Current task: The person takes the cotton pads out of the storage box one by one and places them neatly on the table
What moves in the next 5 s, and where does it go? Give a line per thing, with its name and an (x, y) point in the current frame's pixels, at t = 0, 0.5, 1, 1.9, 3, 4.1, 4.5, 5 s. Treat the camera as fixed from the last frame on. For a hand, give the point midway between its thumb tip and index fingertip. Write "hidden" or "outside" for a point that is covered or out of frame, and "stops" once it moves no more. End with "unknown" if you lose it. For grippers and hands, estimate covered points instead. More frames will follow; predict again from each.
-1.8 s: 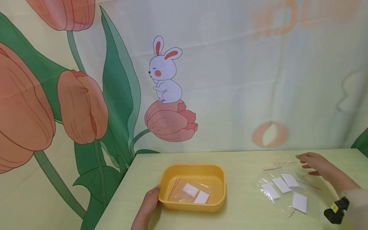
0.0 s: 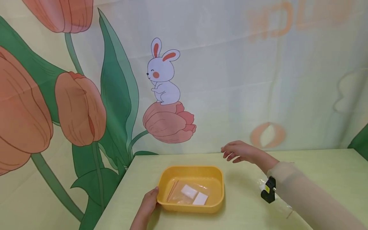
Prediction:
clear zip bag with white cotton pad: (199, 197) (199, 197) (199, 197) (199, 197) (199, 197) (198, 194) (198, 192) (197, 188)
right hand: (213, 147) (200, 150) (191, 159) (187, 168) (190, 176) (188, 173) (187, 170) (186, 168)

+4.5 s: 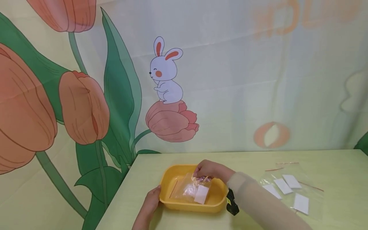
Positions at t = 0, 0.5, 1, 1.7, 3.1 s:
clear zip bag with white cotton pad: (200, 191) (199, 188) (203, 180) (221, 173) (267, 175)
right hand: (189, 170) (189, 168) (195, 158) (214, 152) (258, 153)

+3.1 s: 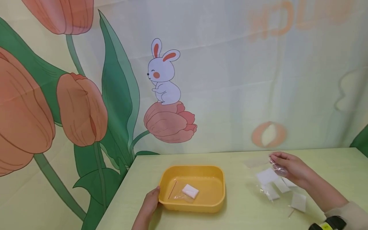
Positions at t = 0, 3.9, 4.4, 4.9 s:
clear zip bag with white cotton pad: (265, 174) hidden (301, 214) (301, 214)

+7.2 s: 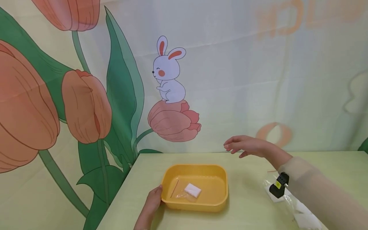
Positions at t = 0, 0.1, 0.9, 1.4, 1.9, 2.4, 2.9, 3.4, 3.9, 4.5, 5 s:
right hand: (217, 143) (214, 144) (192, 151) (184, 157) (182, 169) (186, 173) (190, 176) (189, 179) (186, 182) (187, 180) (186, 174)

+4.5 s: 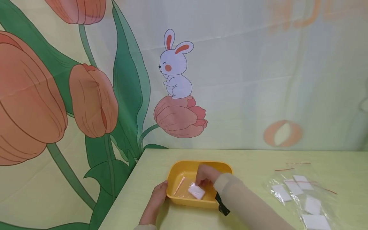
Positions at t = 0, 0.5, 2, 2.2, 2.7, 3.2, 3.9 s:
clear zip bag with white cotton pad: (193, 190) (192, 184) (201, 176) (205, 176) (214, 176) (224, 177) (245, 181)
right hand: (192, 176) (191, 171) (202, 164) (205, 165) (213, 166) (222, 167) (241, 171)

